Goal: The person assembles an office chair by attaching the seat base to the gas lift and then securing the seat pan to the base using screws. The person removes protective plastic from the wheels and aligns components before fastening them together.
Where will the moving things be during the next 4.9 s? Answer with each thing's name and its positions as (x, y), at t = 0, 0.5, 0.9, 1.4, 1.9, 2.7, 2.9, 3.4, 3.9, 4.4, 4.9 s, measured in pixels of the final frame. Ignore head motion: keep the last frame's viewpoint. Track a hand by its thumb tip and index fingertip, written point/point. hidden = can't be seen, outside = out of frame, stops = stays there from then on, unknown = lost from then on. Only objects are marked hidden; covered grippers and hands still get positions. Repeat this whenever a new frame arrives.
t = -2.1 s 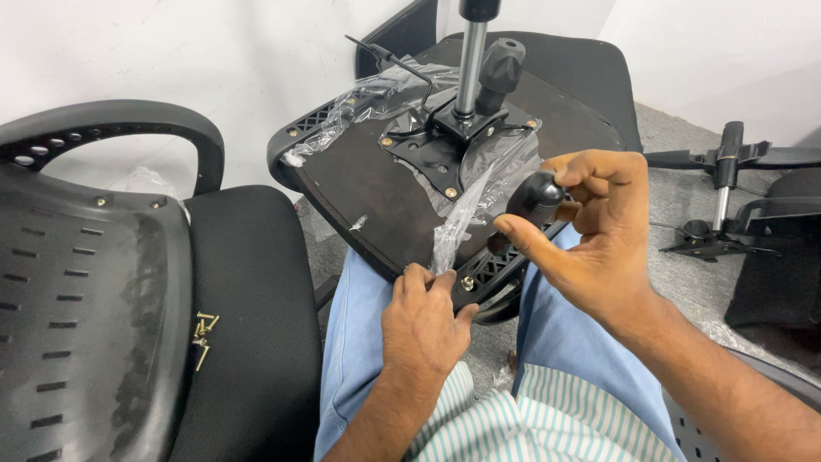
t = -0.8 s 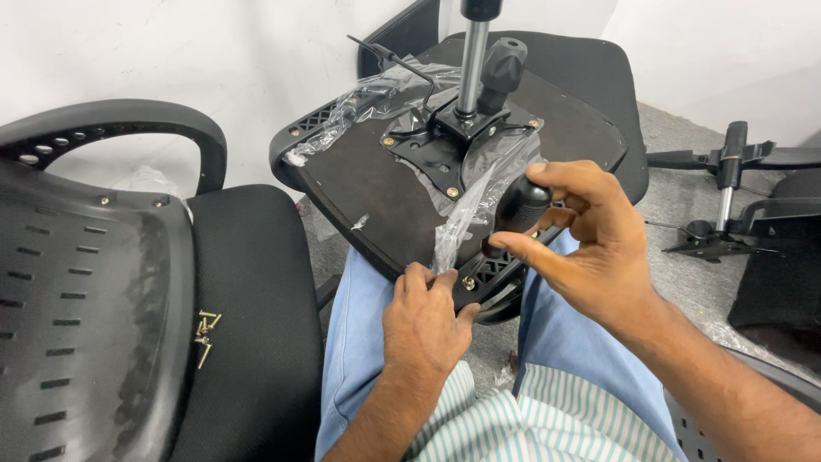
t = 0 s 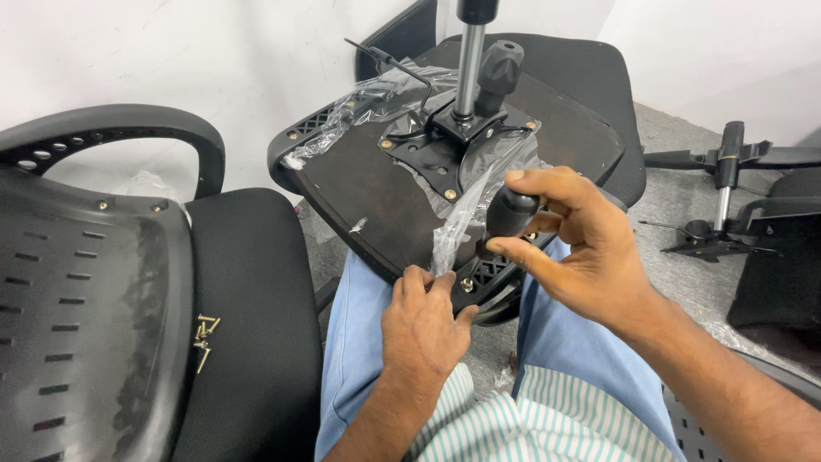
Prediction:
left hand: (475, 315)/(450, 276) (474, 312)/(451, 277) (456, 280)/(450, 276) stops
right hand: (500, 247)/(509, 181) (501, 236)/(521, 167) (513, 239)/(536, 174) (496, 250)/(533, 177) (496, 255)/(532, 191) (511, 256)/(525, 199) (510, 261)/(524, 204) (496, 249)/(532, 188) (501, 248)/(530, 190) (495, 247)/(508, 183) (489, 249)/(504, 181)

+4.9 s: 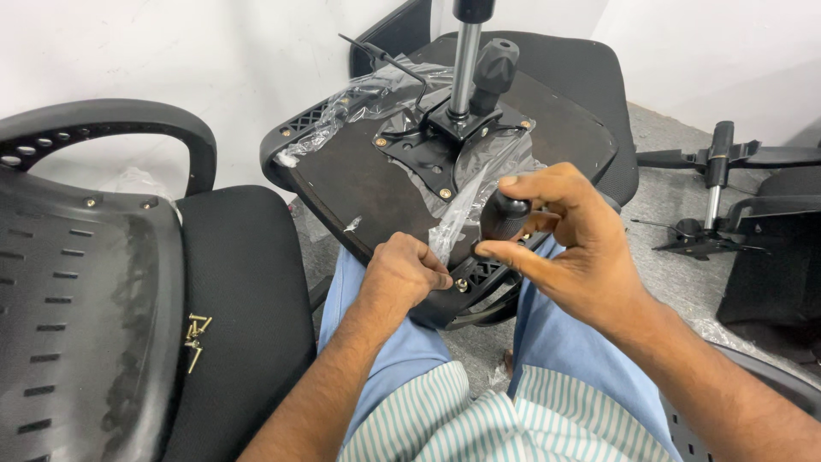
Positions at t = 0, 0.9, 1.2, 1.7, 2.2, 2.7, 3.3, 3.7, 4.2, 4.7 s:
right hand: (486, 252)/(502, 184) (515, 253)/(530, 191) (520, 256)/(540, 196) (517, 248)/(535, 185) (517, 242)/(529, 184) (521, 243)/(533, 185) (507, 239)/(524, 178) (513, 238)/(529, 182) (512, 242)/(521, 180) (508, 239)/(522, 174)

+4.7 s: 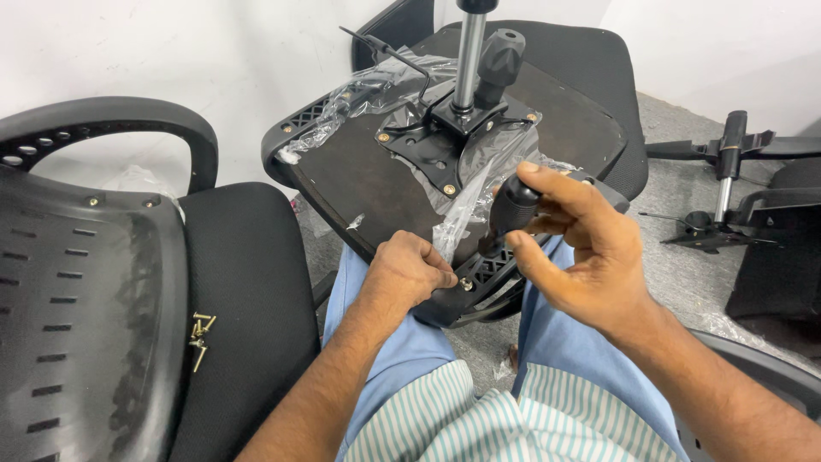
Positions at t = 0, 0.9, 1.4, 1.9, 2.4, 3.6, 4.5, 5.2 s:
left hand: (452, 281)/(445, 277) (453, 281)/(446, 278) (455, 282)/(446, 279) (454, 283)/(447, 279) (454, 282)/(447, 278) (455, 282)/(446, 279) (452, 284)/(453, 272) (454, 285)/(466, 268)
right hand: (513, 238)/(528, 171) (531, 242)/(554, 187) (511, 242)/(557, 189) (518, 242)/(561, 196) (531, 243)/(549, 199) (516, 244)/(523, 176) (491, 239)/(524, 178) (511, 247)/(537, 195)

